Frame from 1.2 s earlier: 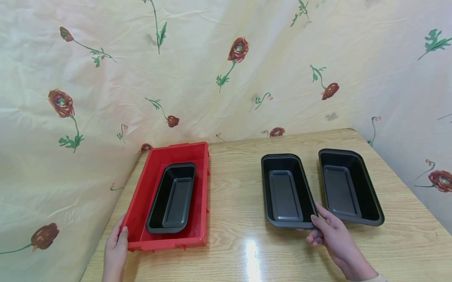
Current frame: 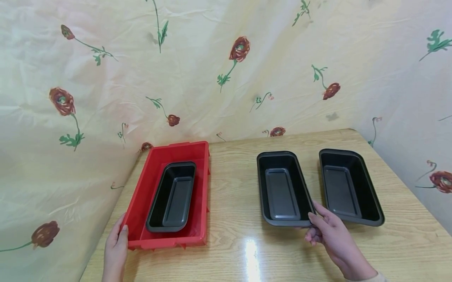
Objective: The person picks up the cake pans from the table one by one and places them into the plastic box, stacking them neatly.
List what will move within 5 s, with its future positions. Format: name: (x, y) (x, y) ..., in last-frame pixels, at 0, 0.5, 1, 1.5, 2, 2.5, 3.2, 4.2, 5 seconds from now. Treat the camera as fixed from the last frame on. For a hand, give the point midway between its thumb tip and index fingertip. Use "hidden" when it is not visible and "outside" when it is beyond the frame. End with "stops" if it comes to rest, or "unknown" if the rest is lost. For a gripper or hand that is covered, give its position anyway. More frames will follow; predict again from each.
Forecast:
black rectangular cake pan: (284, 189) (279, 187) (274, 185) (267, 184) (258, 184) (253, 185) (245, 187) (236, 190) (230, 190)
right hand: (319, 205) (313, 203) (307, 201) (300, 200) (291, 198) (286, 198) (279, 199) (267, 200) (262, 200)

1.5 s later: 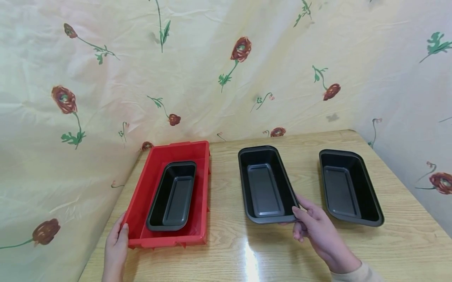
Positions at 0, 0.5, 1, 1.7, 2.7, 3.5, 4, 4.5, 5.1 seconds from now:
black rectangular cake pan: (267, 184) (259, 184) (253, 185) (246, 186) (236, 189) (231, 189) (225, 190) (220, 188) (214, 188)
right hand: (301, 199) (292, 198) (286, 198) (279, 199) (268, 200) (262, 200) (256, 200) (250, 198) (243, 197)

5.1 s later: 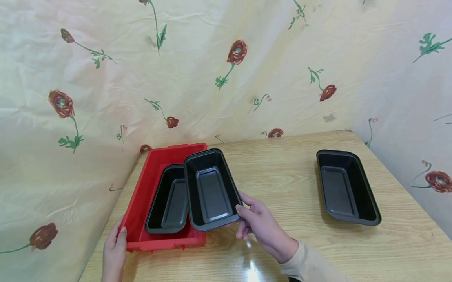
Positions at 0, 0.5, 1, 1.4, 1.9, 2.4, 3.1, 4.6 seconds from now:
black rectangular cake pan: (212, 190) (208, 189) (205, 190) (200, 190) (197, 189) (193, 190) (186, 194) (172, 201)
right hand: (241, 198) (237, 198) (233, 197) (229, 197) (225, 197) (220, 197) (212, 200) (195, 204)

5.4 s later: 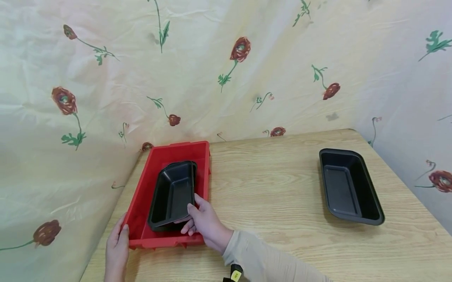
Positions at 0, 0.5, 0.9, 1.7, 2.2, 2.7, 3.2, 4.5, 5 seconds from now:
right hand: (191, 199) (194, 205) (196, 211) (199, 211) (199, 214) (199, 220) (206, 223) (241, 217) (253, 216)

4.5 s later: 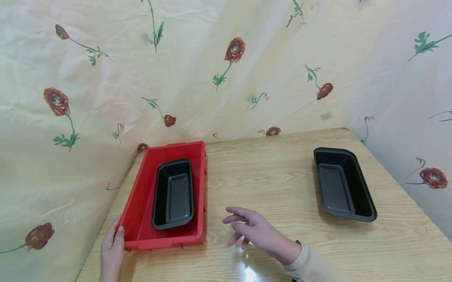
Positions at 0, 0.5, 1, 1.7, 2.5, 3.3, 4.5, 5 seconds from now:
right hand: (236, 216) (248, 215) (258, 214) (270, 214) (279, 213) (292, 209) (317, 203) (331, 201)

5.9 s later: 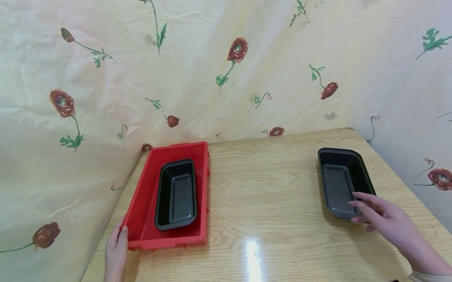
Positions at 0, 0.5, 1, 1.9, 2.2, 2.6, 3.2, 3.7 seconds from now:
right hand: (359, 199) (378, 200) (395, 199) (402, 204) (400, 208) (395, 207) (388, 205) (389, 208)

